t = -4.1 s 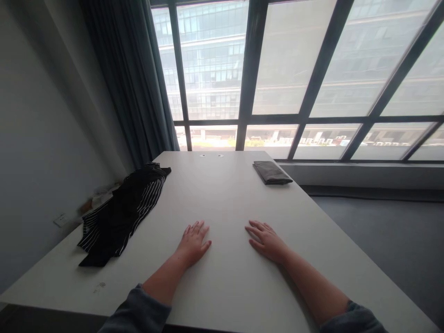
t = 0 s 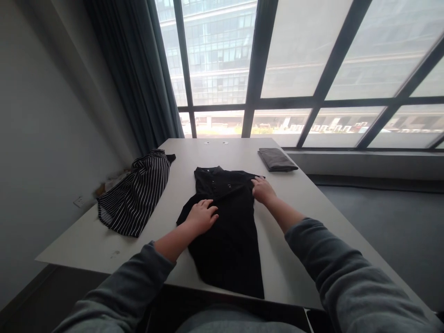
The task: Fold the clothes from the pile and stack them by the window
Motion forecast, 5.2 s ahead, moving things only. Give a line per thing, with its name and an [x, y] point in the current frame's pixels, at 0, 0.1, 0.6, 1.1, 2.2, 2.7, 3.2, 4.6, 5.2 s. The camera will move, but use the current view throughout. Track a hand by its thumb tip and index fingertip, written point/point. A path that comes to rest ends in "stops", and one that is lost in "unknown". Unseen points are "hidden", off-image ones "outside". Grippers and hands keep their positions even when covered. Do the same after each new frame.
black polo shirt: [225, 222] [224, 223] [224, 227] [227, 229] [227, 219] [226, 220] [224, 218] [223, 216] [223, 208]
left hand: [219, 216]/[219, 211] [215, 222]/[214, 212] [171, 253]/[177, 250] [237, 198]/[231, 192] [200, 188]/[194, 193] [199, 180]/[195, 175] [199, 173]/[194, 170] [210, 171]/[208, 166] [185, 230]/[192, 219]

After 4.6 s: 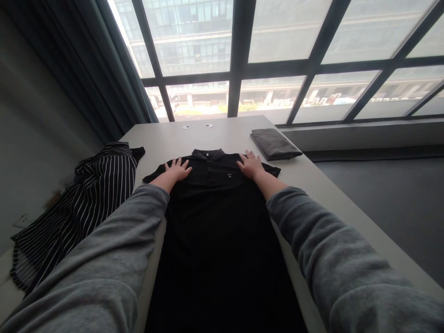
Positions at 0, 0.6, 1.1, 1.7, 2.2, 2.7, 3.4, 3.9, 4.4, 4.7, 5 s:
black polo shirt: [215, 217] [213, 217] [213, 216] [211, 212] [212, 234] [214, 226] [214, 226] [214, 226] [214, 226] [214, 226] [213, 221]
left hand: [192, 167]/[189, 160] [160, 272]/[170, 251] [146, 316]/[163, 288] [109, 313]/[118, 300] outside [175, 280]/[179, 252] [184, 179]/[177, 171] [172, 172]/[162, 169] [179, 170]/[168, 162] [219, 171]/[214, 163] [217, 166]/[213, 164]
right hand: [236, 162]/[239, 154] [268, 329]/[245, 299] [294, 320]/[287, 325] [311, 313]/[307, 304] outside [247, 267]/[240, 237] [238, 175]/[241, 166] [241, 169]/[249, 161] [241, 168]/[248, 160] [219, 165]/[221, 156] [217, 159]/[218, 159]

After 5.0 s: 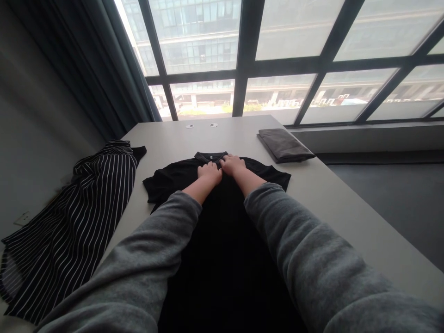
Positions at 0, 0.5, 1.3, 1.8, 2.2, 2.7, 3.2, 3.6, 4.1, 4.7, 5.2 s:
left hand: [221, 169]/[217, 166] [202, 159]/[196, 152] [195, 161]/[199, 157] [199, 157]/[199, 153] [195, 156]/[197, 152] [199, 161]/[198, 158] [198, 167]/[193, 159] [166, 184]/[158, 175] [187, 173]/[180, 164] [175, 168]/[168, 161] [158, 189]/[152, 183]
right hand: [221, 161]/[223, 161] [225, 157]/[227, 154] [228, 159]/[222, 155] [226, 156]/[224, 154] [226, 153]/[224, 153] [222, 160]/[222, 157] [224, 162]/[225, 154] [260, 175]/[264, 166] [239, 169]/[242, 158] [237, 166]/[240, 158] [264, 183]/[268, 175]

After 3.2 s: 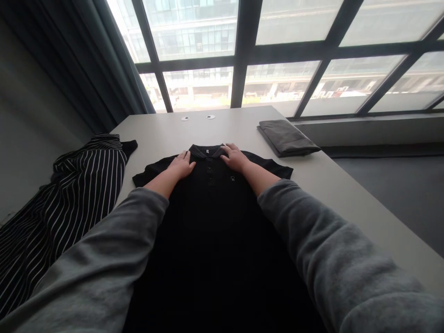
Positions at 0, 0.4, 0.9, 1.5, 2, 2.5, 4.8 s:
left hand: [193, 161]/[189, 152] [159, 180]/[151, 171] [181, 168]/[173, 158] [168, 163]/[160, 156] [150, 186]/[143, 179] [146, 187]/[141, 176] [148, 186]/[145, 176]
right hand: [222, 156]/[222, 147] [261, 170]/[265, 160] [238, 164]/[241, 151] [236, 160]/[239, 151] [265, 178]/[269, 169] [269, 177]/[280, 168] [240, 178]/[243, 168]

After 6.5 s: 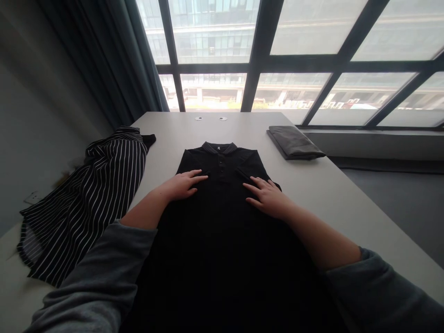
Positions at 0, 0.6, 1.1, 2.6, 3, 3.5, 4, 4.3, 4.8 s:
black polo shirt: [219, 215] [217, 211] [218, 215] [218, 215] [218, 215] [218, 214] [215, 215] [216, 217] [222, 224]
left hand: [196, 189]/[205, 175] [197, 172]/[191, 166] [195, 164]/[189, 158] [196, 313]/[199, 273] [184, 313]/[188, 276] [308, 271]/[297, 241] outside/[337, 289] outside/[353, 330] [277, 195]/[276, 192]
right hand: [246, 199]/[243, 185] [249, 189]/[246, 175] [249, 188]/[252, 174] [267, 293]/[259, 256] [279, 310]/[268, 266] [284, 193]/[278, 186] [275, 187]/[275, 185] [282, 187]/[278, 187] [277, 199]/[277, 191]

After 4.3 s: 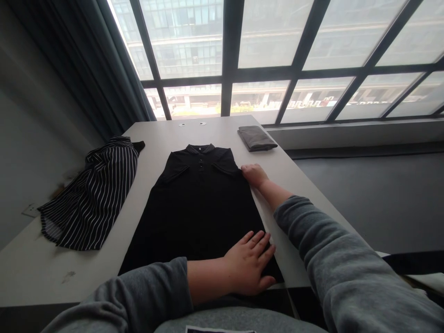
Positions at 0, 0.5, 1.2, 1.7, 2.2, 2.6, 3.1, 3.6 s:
left hand: [279, 283]/[276, 246] [237, 176]/[239, 175] [239, 163]/[233, 156] [220, 192]/[217, 180] [189, 249]/[190, 227] [188, 255]/[189, 231] [192, 198]/[189, 186] [163, 206]/[160, 194]
right hand: [244, 172]/[243, 172] [240, 180]/[241, 175] [239, 197]/[240, 184] [243, 196]/[241, 183] [186, 211]/[177, 200] [193, 189]/[190, 178] [200, 188]/[201, 177] [201, 190]/[202, 177]

